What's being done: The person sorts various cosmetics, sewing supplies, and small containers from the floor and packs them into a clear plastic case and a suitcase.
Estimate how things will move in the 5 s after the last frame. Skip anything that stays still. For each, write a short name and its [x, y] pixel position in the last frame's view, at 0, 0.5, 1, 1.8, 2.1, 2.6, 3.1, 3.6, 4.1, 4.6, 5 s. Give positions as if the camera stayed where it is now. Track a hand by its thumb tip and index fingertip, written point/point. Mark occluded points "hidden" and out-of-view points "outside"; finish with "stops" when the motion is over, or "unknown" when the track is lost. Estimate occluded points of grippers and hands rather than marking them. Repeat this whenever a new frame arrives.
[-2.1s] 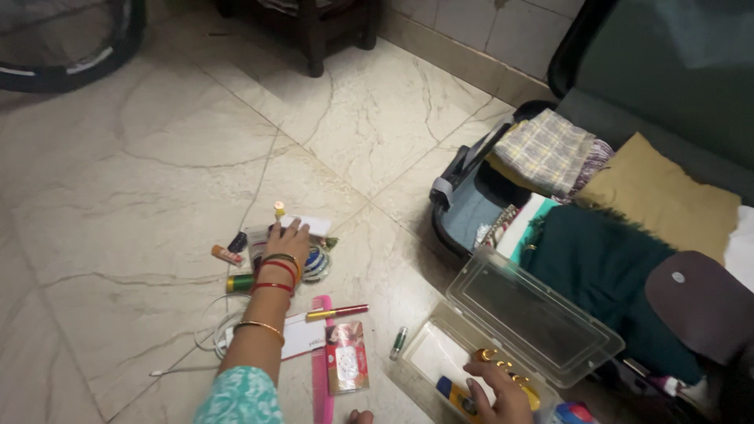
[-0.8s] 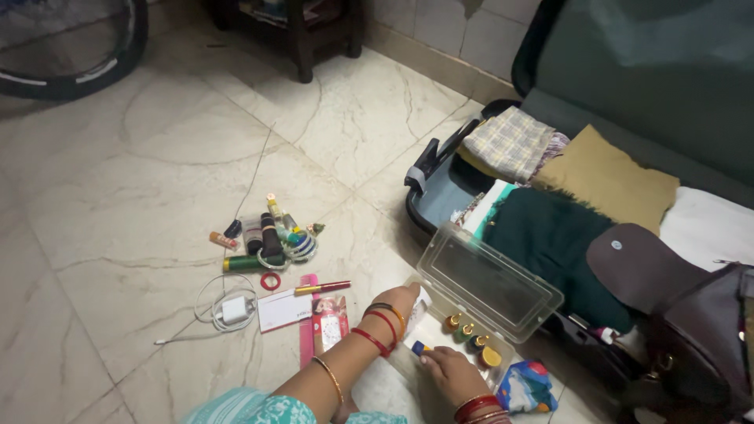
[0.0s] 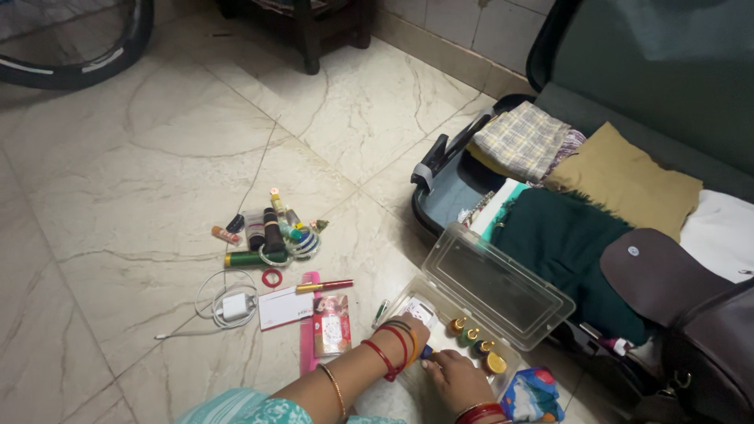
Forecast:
red bindi card with white back: [285, 307] [285, 307] [264, 308] [374, 320] [435, 361] [447, 321] [423, 319] [412, 323] [382, 325] stops
left hand: [414, 344]/[415, 336] [352, 295]/[356, 286] [308, 287]/[301, 274] [378, 300]/[381, 302] [412, 333]/[431, 344] [373, 292]/[382, 281] [371, 290]/[378, 278] [376, 292]/[384, 280] [372, 271]/[377, 260] [356, 262]/[361, 249] [353, 261]/[358, 247]
right hand: [427, 365]/[431, 359] [433, 363]/[433, 351] [459, 385]/[457, 368] [450, 365]/[427, 357] [453, 364]/[453, 343] [458, 339]/[455, 325] [441, 333]/[456, 320] [429, 333]/[431, 322] [374, 338]/[379, 312] [341, 346]/[328, 329] [353, 369]/[333, 322]

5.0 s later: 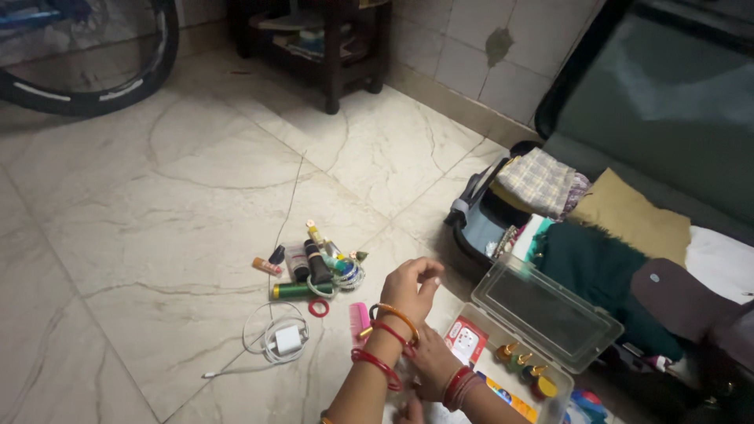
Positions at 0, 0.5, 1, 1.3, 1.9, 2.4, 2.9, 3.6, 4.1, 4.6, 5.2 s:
shiny pink and red bindi packet: hidden [471, 338] [491, 336] [475, 345] [458, 340] stops
slim red and gold cosmetic tube: [368, 332] [368, 332] [368, 332] [368, 332] [368, 332] [390, 318] [395, 299] [521, 373] [505, 373] [495, 372] [500, 381]
left hand: [435, 280]/[438, 269] [452, 329]/[457, 298] [453, 311]/[449, 286] [456, 309]/[455, 289] [452, 304]/[452, 287] [385, 322]/[384, 317] [381, 314]/[381, 307] [485, 365]/[507, 358] [483, 353]/[501, 325] [475, 347]/[492, 324] [425, 297]/[429, 281]
right hand: [418, 388]/[395, 343] [449, 369]/[478, 303] [489, 348]/[488, 342] [479, 357]/[480, 349] [470, 356]/[475, 344] [505, 374]/[501, 356] [566, 400]/[565, 378] [532, 383]/[527, 368] [527, 397]/[516, 379] [517, 391]/[511, 381] [511, 394]/[498, 369]

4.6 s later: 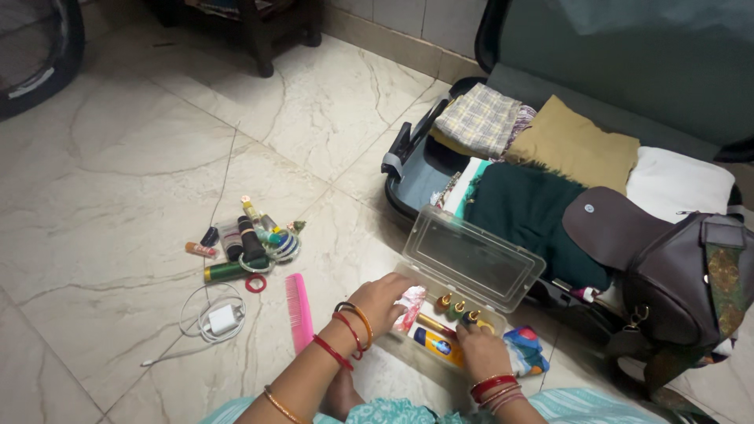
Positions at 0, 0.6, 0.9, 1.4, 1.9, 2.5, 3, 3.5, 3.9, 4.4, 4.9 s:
small green and silver tube: [373, 303] [373, 303] [373, 303] [365, 288] [356, 271] [448, 339] [432, 338] hidden hidden hidden hidden
left hand: [402, 308]/[418, 283] [350, 264]/[353, 247] [360, 294]/[362, 272] [374, 314]/[379, 300] [360, 286]/[362, 266] [438, 344]/[460, 330] [439, 332]/[445, 314] [415, 312]/[419, 298] [417, 305]/[416, 294] [417, 320]/[420, 317] [420, 325]/[428, 315]
right hand: [468, 342]/[464, 332] [461, 345]/[450, 323] [461, 347]/[450, 331] [456, 349]/[445, 331] [481, 326]/[470, 305] [455, 344]/[450, 321] [444, 343]/[438, 332] [461, 339]/[448, 322] [431, 351]/[418, 328] [432, 349]/[423, 335] [434, 345]/[425, 329]

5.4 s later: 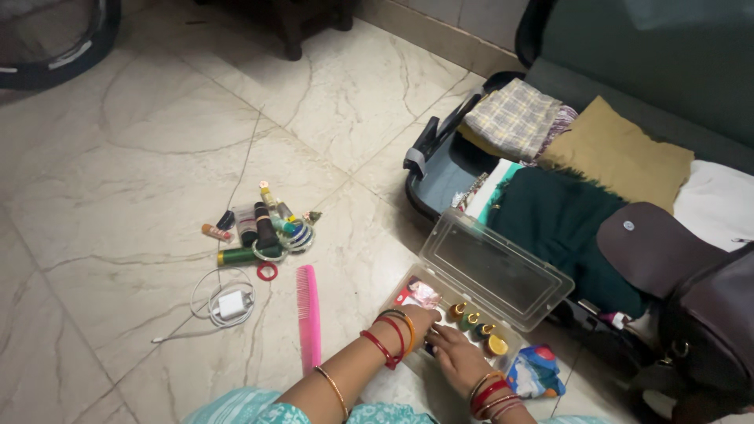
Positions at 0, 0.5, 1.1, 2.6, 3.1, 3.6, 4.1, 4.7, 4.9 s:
small orange lipstick tube: [217, 233] [217, 233] [221, 236] [367, 268] hidden hidden hidden hidden hidden
left hand: [424, 335]/[435, 320] [380, 258]/[394, 240] [209, 242]/[222, 236] [375, 241]/[372, 253] [442, 317]/[438, 313] [435, 321]/[434, 310] [433, 319]/[443, 313] [437, 327]/[443, 317] [442, 323]/[450, 313]
right hand: [438, 352]/[428, 335] [434, 347]/[426, 337] [448, 338]/[436, 330] [440, 335]/[432, 325] [435, 346]/[430, 333] [449, 353]/[439, 333] [450, 352]/[445, 328] [453, 358]/[440, 337] [451, 357]/[442, 339]

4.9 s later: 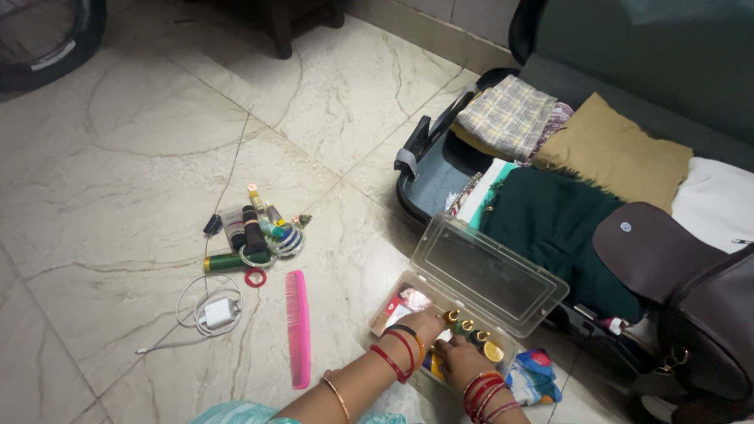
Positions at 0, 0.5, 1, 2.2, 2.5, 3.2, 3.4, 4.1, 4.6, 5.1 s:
dark brown cosmetic tube with gold band: [252, 231] [252, 231] hidden [239, 230] [240, 223] hidden hidden [439, 343] [439, 351] [442, 342]
left hand: [435, 330]/[444, 320] [397, 319]/[409, 302] [273, 220]/[268, 205] [249, 245]/[234, 220] [255, 251]/[247, 228] [244, 228]/[245, 235] [245, 218]/[246, 223] [403, 326]/[409, 316] [385, 318]/[387, 301] [386, 318]/[389, 301]
right hand: [445, 365]/[436, 346] [445, 358]/[435, 334] [431, 372]/[436, 331] [434, 370]/[432, 344] [459, 386]/[461, 357] [478, 377]/[488, 349] [471, 374]/[480, 348] [455, 374]/[457, 343] [464, 370]/[457, 339] [460, 363]/[464, 338]

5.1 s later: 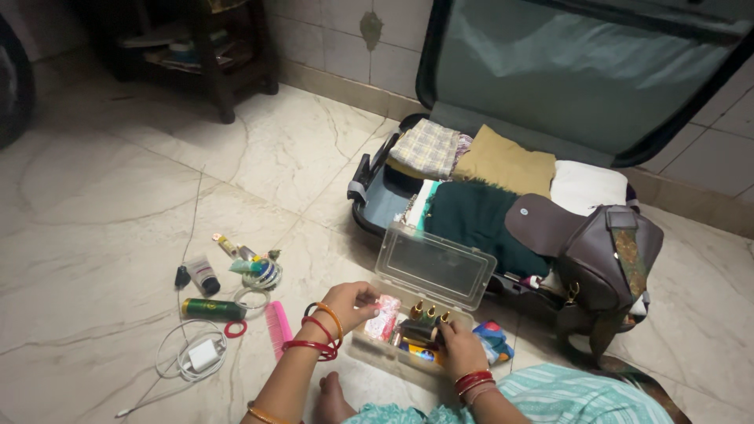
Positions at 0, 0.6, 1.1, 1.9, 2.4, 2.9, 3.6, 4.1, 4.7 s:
grey cosmetic tube with black cap: [203, 274] [203, 274] [203, 274] [203, 274] [206, 283] [205, 284] [185, 292] [209, 277] [344, 246]
small dark nail polish bottle: [181, 277] [181, 277] [181, 277] [181, 277] [175, 299] [163, 329] stops
left hand: [376, 311]/[375, 299] [374, 311]/[374, 300] [200, 250]/[194, 243] [228, 283]/[219, 275] [253, 281]/[233, 286] [223, 298]/[220, 294] [217, 281]/[216, 273] [229, 284]/[225, 282] [325, 257]/[325, 246]
right hand: [440, 344]/[439, 322] [448, 348]/[439, 338] [421, 354]/[419, 329] [492, 328]/[492, 309] [486, 336]/[484, 315] [480, 333]/[479, 313] [478, 334]/[475, 313] [476, 339]/[475, 317] [480, 330]/[479, 317]

